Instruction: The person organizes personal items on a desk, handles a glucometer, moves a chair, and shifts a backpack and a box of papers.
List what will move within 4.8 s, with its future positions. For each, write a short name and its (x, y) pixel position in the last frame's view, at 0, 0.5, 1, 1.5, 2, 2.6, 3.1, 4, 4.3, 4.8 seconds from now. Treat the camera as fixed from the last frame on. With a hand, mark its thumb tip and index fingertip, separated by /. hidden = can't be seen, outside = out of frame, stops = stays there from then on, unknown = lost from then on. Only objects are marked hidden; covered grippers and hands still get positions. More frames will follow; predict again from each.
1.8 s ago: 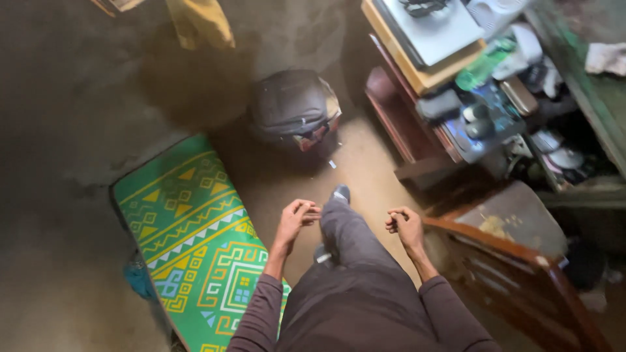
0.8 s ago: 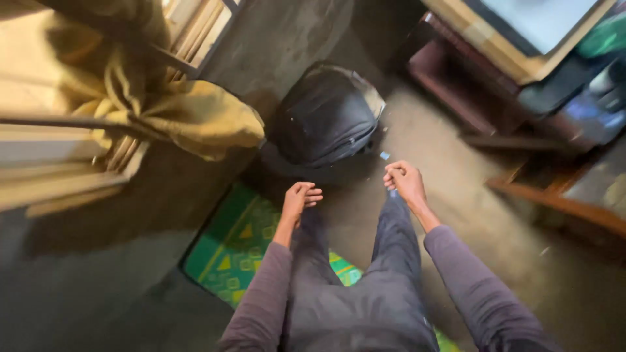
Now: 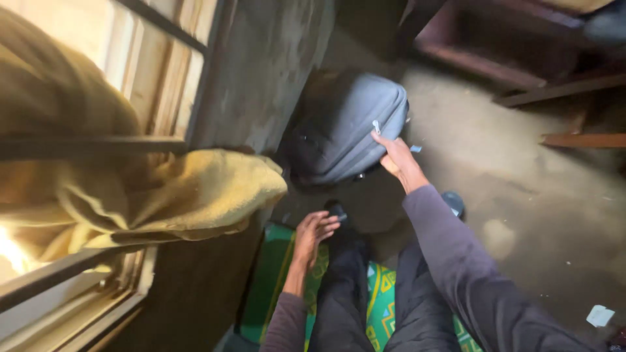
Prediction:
dark grey backpack: (347, 127) (456, 174) outside outside outside outside outside outside stops
left hand: (318, 215)/(326, 214) (409, 235)/(397, 207) outside outside outside outside outside outside outside (594, 311)/(591, 301)
right hand: (375, 133)/(371, 127) (550, 241)/(531, 226) outside outside outside outside outside outside outside outside

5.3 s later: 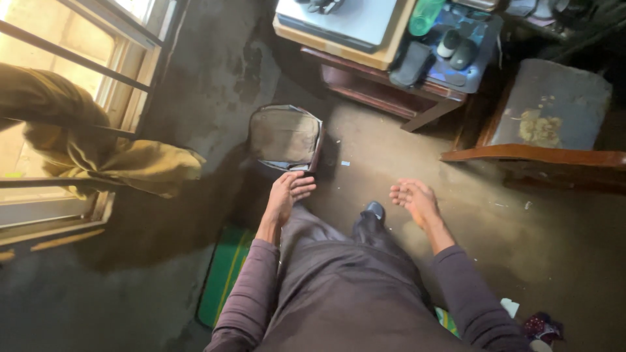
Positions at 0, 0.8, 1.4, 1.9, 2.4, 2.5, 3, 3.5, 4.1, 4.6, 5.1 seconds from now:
tan fabric bag: (284, 137) (278, 134) (276, 133) (265, 126) (309, 156) (322, 162) (410, 181) (480, 118) outside outside outside
left hand: (293, 174)/(302, 173) (239, 147)/(246, 147) (243, 149)/(250, 151) (241, 147)/(248, 148) (251, 138)/(251, 128) (272, 141)/(281, 129) (368, 157)/(374, 142) (436, 84)/(439, 69) outside outside outside
right hand: (406, 186)/(400, 181) (300, 146)/(306, 141) (292, 141)/(305, 140) (277, 136)/(280, 134) (333, 188)/(337, 183) (350, 197)/(355, 187) (479, 214)/(476, 194) (541, 136)/(532, 136) outside outside outside

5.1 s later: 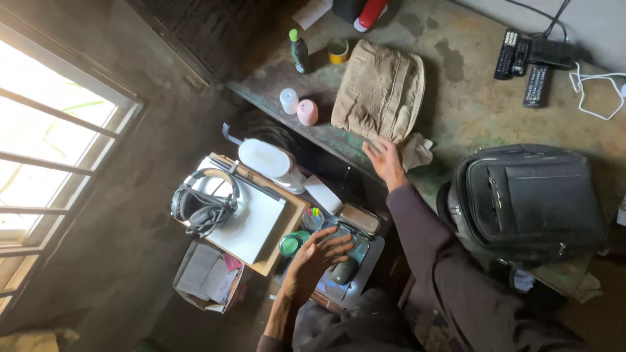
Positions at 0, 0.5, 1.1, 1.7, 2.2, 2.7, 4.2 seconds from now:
cardboard box of papers: (209, 277) (209, 277) (209, 277) (209, 277) (209, 277) (209, 277) (203, 302)
left hand: (314, 247)/(338, 229) (306, 255)/(330, 242) outside/(250, 350) outside outside outside (174, 291)/(169, 292)
right hand: (383, 138)/(377, 135) (389, 242)/(382, 238) outside/(340, 338) outside outside outside (227, 317)/(233, 322)

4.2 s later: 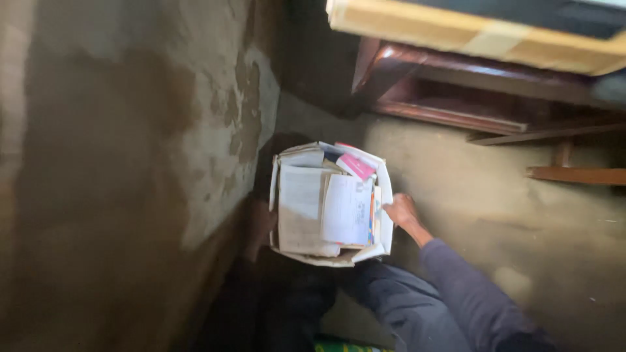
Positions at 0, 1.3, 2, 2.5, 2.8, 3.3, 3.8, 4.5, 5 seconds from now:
cardboard box of papers: (331, 205) outside outside outside outside outside outside outside outside
right hand: (382, 206)/(391, 210) outside unknown

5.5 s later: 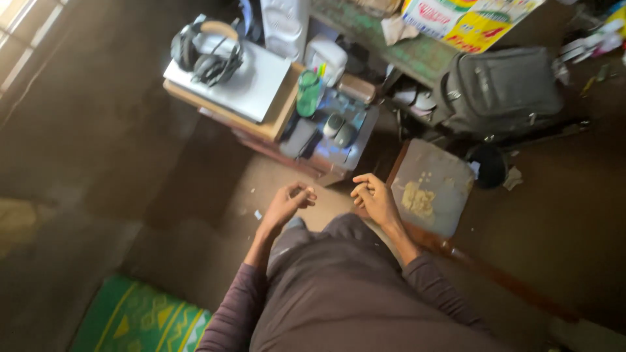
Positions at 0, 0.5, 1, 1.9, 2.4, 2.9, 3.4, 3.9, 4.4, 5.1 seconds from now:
left hand: (309, 191)/(313, 193) (277, 265)/(282, 266) (224, 246)/(231, 244) (162, 138)/(177, 145) (164, 83)/(175, 103) (183, 64)/(193, 73) (176, 65)/(185, 71) (184, 71)/(192, 75) (180, 77)/(187, 86) (184, 71)/(193, 82)
right hand: (360, 189)/(354, 181) (377, 236)/(373, 227) (337, 250)/(336, 242) (343, 188)/(342, 186) (365, 144)/(367, 153) (366, 144)/(362, 157) (368, 130)/(368, 150) (366, 123)/(368, 142) (367, 117)/(370, 135) (370, 122)/(374, 143)

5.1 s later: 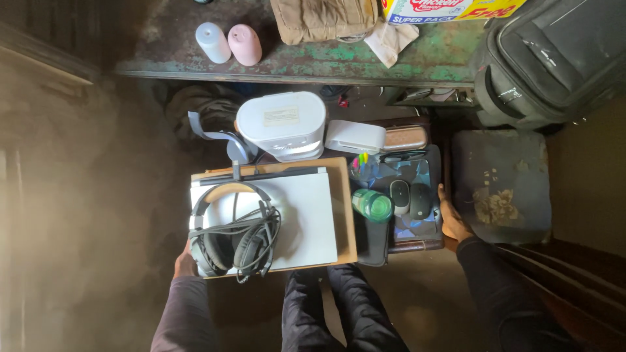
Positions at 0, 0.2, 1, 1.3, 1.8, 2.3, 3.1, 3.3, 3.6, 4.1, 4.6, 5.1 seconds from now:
small wooden table loaded with laptop and gadgets: (317, 211) (323, 213) (330, 216) (331, 208) (318, 191) stops
left hand: (196, 229)/(210, 231) (225, 232)/(227, 228) (233, 230)/(236, 227) (216, 219)/(229, 219) (208, 278)/(236, 278) (293, 304)/(302, 301) outside outside outside (571, 318)/(557, 300) (577, 274)/(576, 276) (548, 262)/(542, 257)
right hand: (442, 186)/(445, 197) (447, 190)/(448, 202) (451, 198)/(451, 209) (454, 198)/(456, 208) (424, 274)/(430, 268) (378, 331)/(376, 318) outside outside outside outside outside outside

